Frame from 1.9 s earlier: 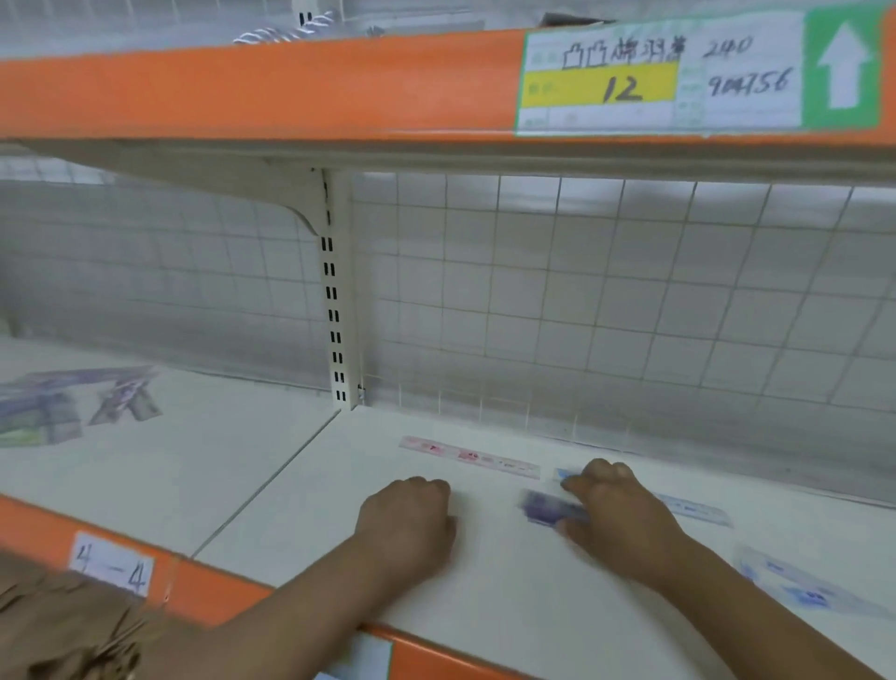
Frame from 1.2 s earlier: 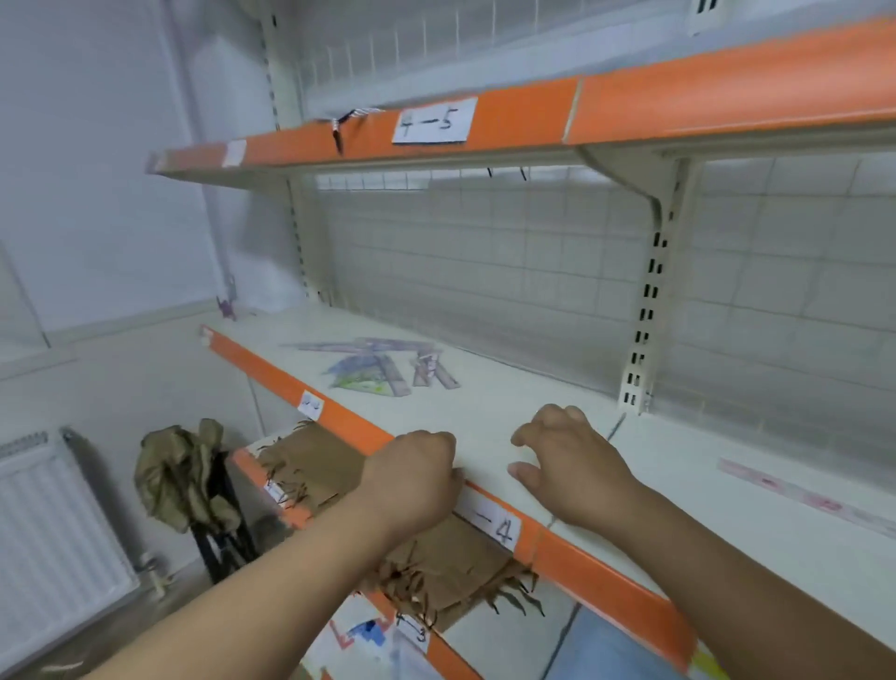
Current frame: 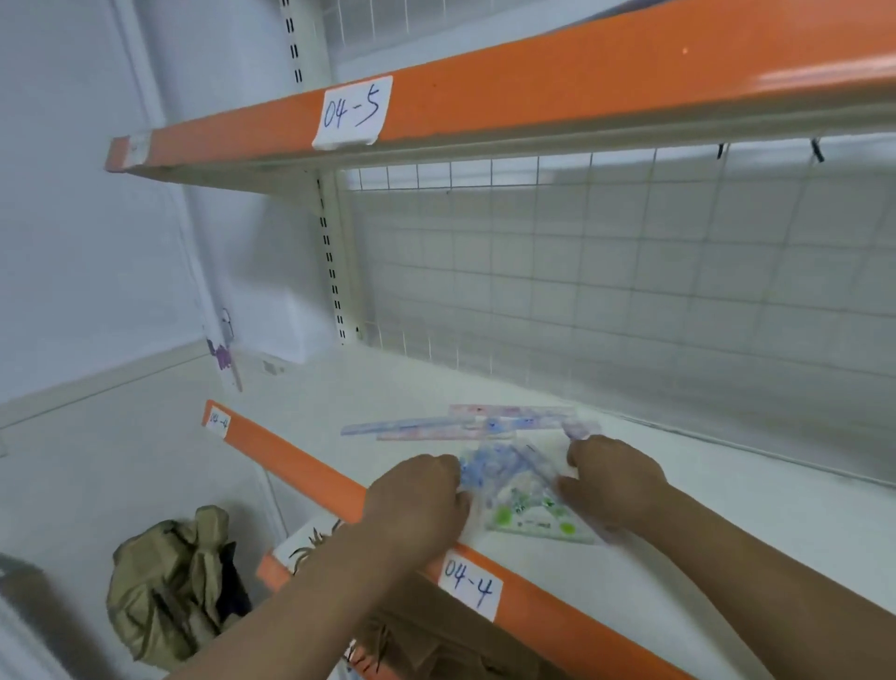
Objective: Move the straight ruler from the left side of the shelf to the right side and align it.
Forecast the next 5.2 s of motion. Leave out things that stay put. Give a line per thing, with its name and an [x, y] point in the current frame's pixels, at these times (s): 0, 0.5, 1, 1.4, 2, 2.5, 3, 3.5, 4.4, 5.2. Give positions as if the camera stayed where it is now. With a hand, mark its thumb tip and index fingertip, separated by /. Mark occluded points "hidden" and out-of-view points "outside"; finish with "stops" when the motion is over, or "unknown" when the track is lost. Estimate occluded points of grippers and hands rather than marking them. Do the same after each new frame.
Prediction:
clear straight ruler: [549, 477] [564, 478] [572, 470] [587, 461] [551, 471] [603, 420] [522, 450] [582, 501] outside hidden
left hand: [470, 477]/[458, 472] [498, 455]/[474, 455] [511, 475]/[479, 454] [479, 426]/[491, 429] [523, 469]/[536, 441] [550, 472]/[547, 432] [482, 417]/[496, 439] [559, 497]/[571, 458] outside unknown
right hand: [552, 473]/[571, 476] [575, 479]/[588, 466] [563, 484]/[586, 472] [614, 473]/[598, 483] [554, 484]/[550, 448] [578, 442]/[607, 442] [557, 490]/[571, 409] [629, 558]/[633, 508] outside unknown

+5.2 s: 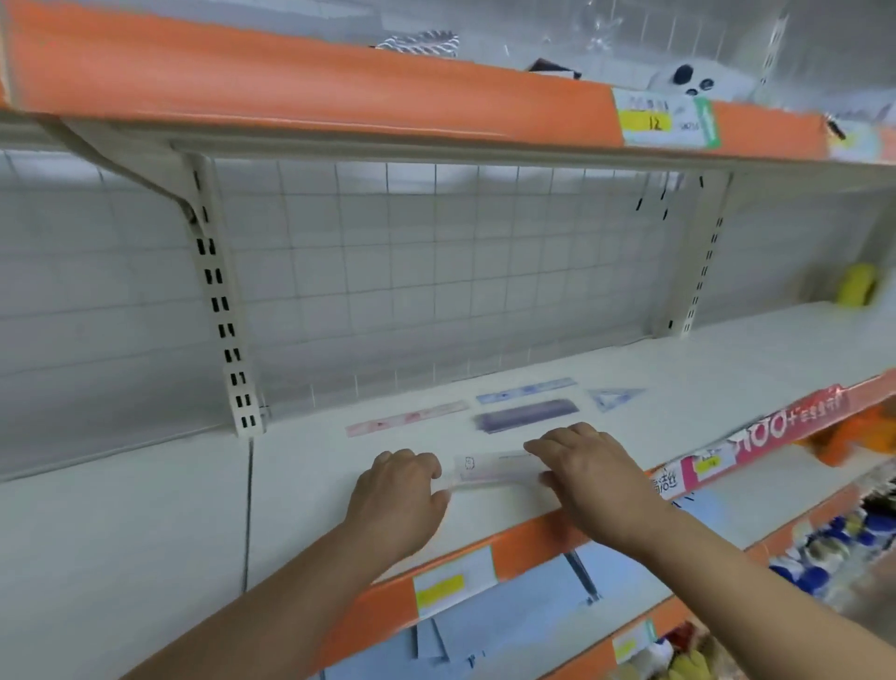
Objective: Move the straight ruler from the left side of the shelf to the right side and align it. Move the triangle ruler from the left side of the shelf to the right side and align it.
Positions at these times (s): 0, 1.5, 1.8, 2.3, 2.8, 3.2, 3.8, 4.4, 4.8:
clear straight ruler: [493, 468] [507, 419] [513, 416] [530, 411] stops
left hand: [449, 478]/[440, 460] [472, 434]/[454, 426] [476, 435]/[456, 429] [442, 454]/[412, 449] [133, 675]/[91, 672] outside outside outside outside
right hand: [542, 469]/[523, 440] [524, 409]/[520, 408] [523, 411]/[510, 398] [473, 447]/[451, 437] [182, 639]/[161, 605] outside outside outside outside

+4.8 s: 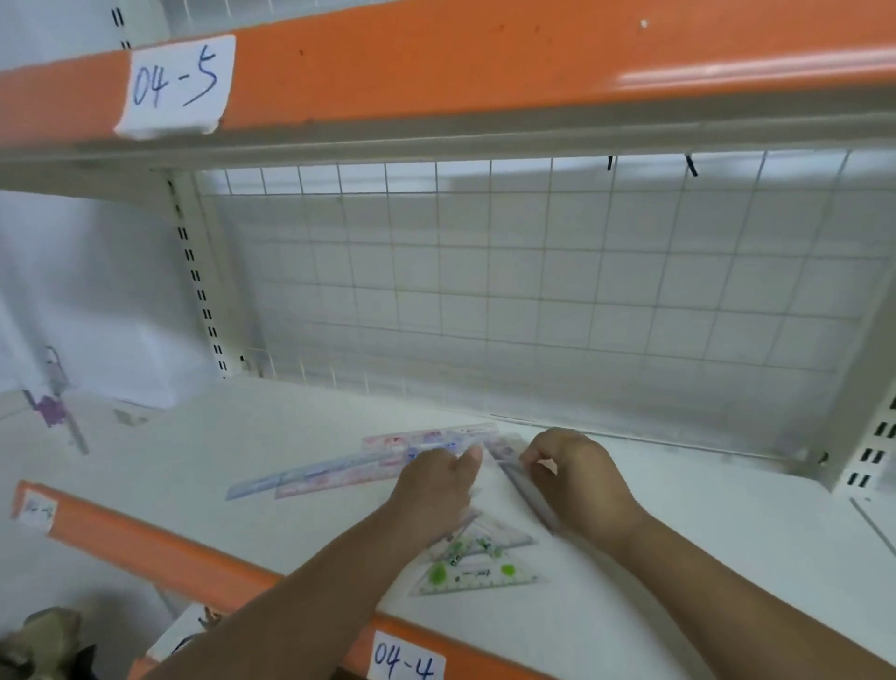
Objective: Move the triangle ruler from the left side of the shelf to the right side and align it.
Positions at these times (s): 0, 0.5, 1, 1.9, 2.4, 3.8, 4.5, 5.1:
pink-printed triangle ruler: [521, 474] [500, 480] [536, 503] outside outside outside outside outside
left hand: [473, 447]/[469, 487] [470, 483]/[471, 481] [462, 482]/[483, 481] outside outside outside outside outside
right hand: [536, 469]/[529, 476] [511, 496]/[508, 448] [560, 517]/[564, 471] outside unknown

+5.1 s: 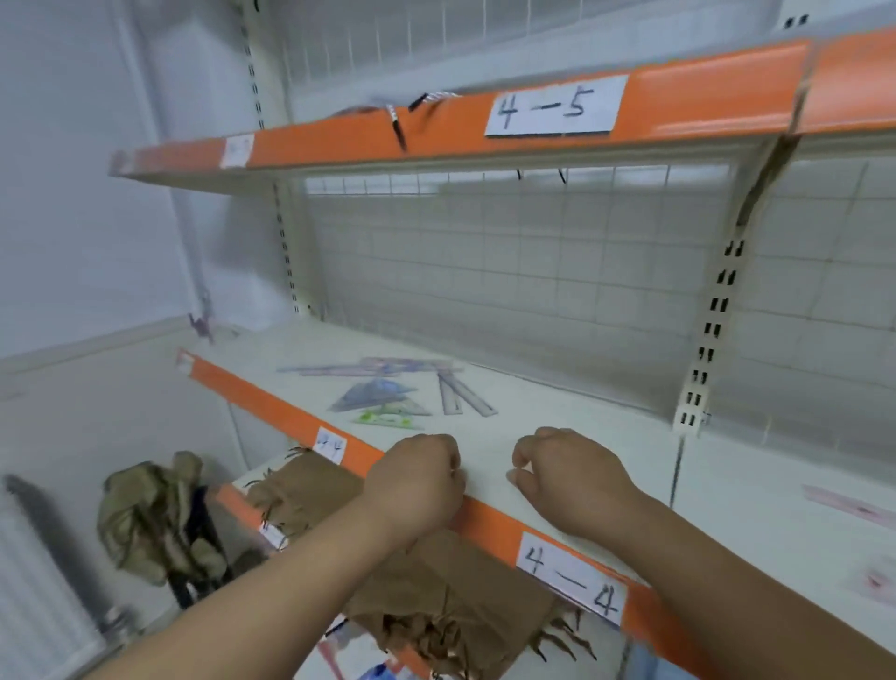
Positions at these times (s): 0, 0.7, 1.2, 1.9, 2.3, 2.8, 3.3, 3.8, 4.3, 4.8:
blue-printed triangle ruler: hidden [368, 356] [386, 362] [376, 327] [355, 322] [347, 345] [367, 373] [437, 409] [697, 598] outside
left hand: [463, 460]/[457, 461] [316, 398]/[318, 403] [335, 362]/[336, 367] [350, 352]/[353, 351] [354, 344]/[353, 353] [351, 341]/[348, 350] [358, 366]/[380, 366] [415, 393]/[433, 402] [608, 520]/[644, 531] outside
right hand: [506, 459]/[514, 454] [388, 389]/[390, 396] [415, 360]/[412, 363] [399, 340]/[391, 344] [367, 335]/[354, 338] [381, 380]/[377, 343] [411, 416]/[417, 384] [477, 440]/[494, 408] [795, 670]/[806, 595] outside

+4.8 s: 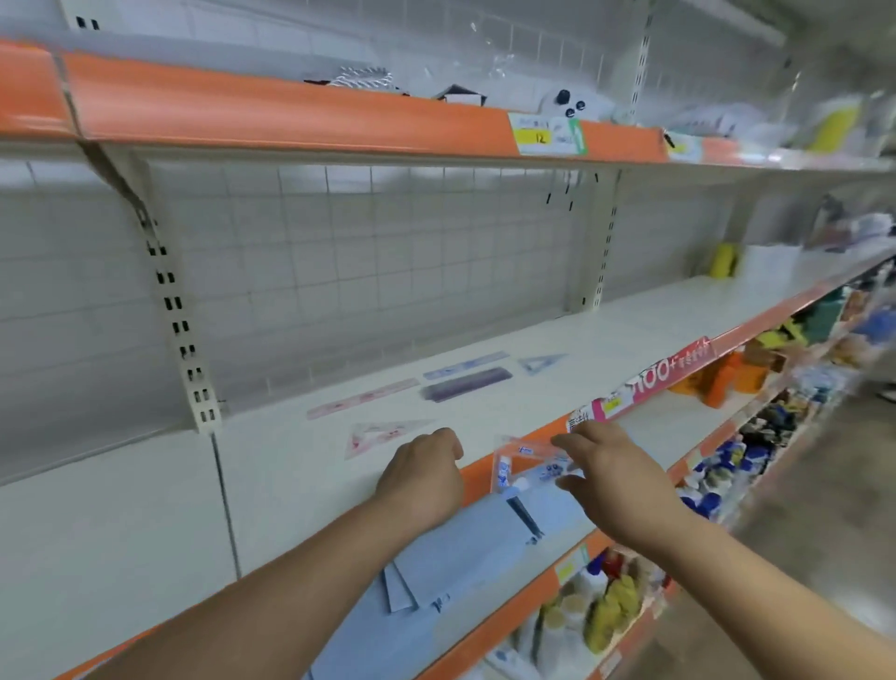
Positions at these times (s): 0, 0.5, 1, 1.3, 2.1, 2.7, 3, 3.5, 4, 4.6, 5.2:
blue-printed triangle ruler: [525, 467] [573, 387] [539, 373] [523, 375] [517, 379] [519, 373] [522, 369] [536, 362] stops
left hand: [436, 459]/[456, 445] [511, 368]/[525, 365] [515, 353]/[520, 353] [518, 351]/[516, 358] [519, 363]/[512, 366] [519, 363]/[511, 366] [514, 365]/[511, 368] [443, 412]/[428, 413] outside outside unknown
right hand: [553, 473]/[544, 428] [597, 377]/[588, 348] [570, 356]/[562, 350] [556, 353]/[546, 350] [546, 361]/[533, 354] [547, 356]/[530, 343] [538, 358]/[518, 344] [468, 400]/[444, 388] [224, 623]/[197, 600] outside outside

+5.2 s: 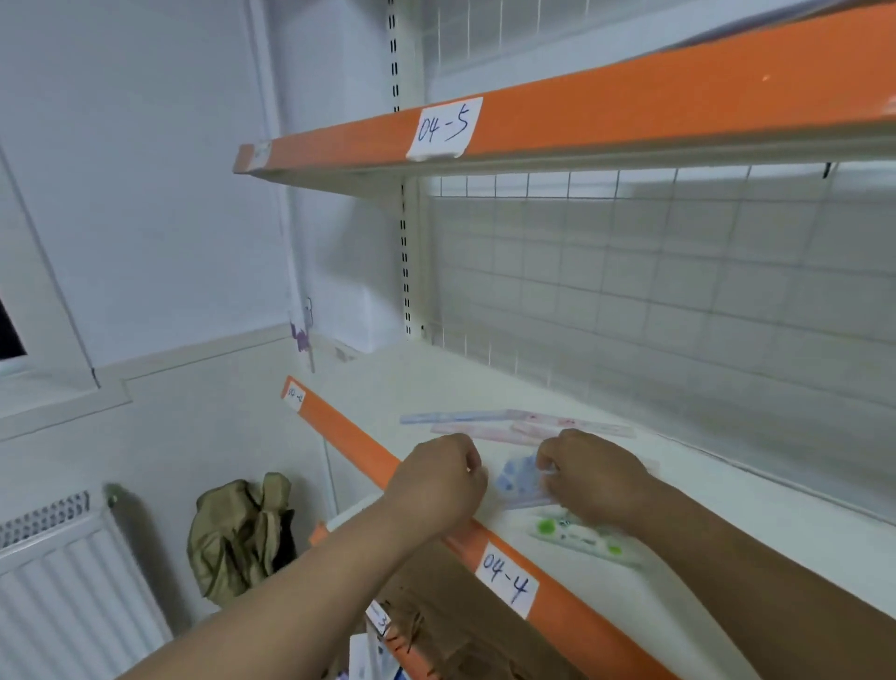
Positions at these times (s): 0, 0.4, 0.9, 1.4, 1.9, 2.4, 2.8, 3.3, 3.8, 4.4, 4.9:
clear triangle ruler: [532, 484] [536, 487] [558, 476] [568, 459] [556, 446] [617, 523] [813, 665] hidden hidden hidden hidden
left hand: [479, 457]/[478, 463] [471, 436]/[473, 444] [487, 440]/[492, 443] [510, 415]/[504, 413] [502, 428]/[507, 447] [570, 490]/[550, 518] outside/[745, 602] unknown
right hand: [552, 470]/[536, 458] [512, 503]/[525, 470] [567, 444]/[553, 451] [575, 422]/[566, 430] [552, 456]/[567, 422] [633, 559]/[647, 521] outside/[879, 667] unknown

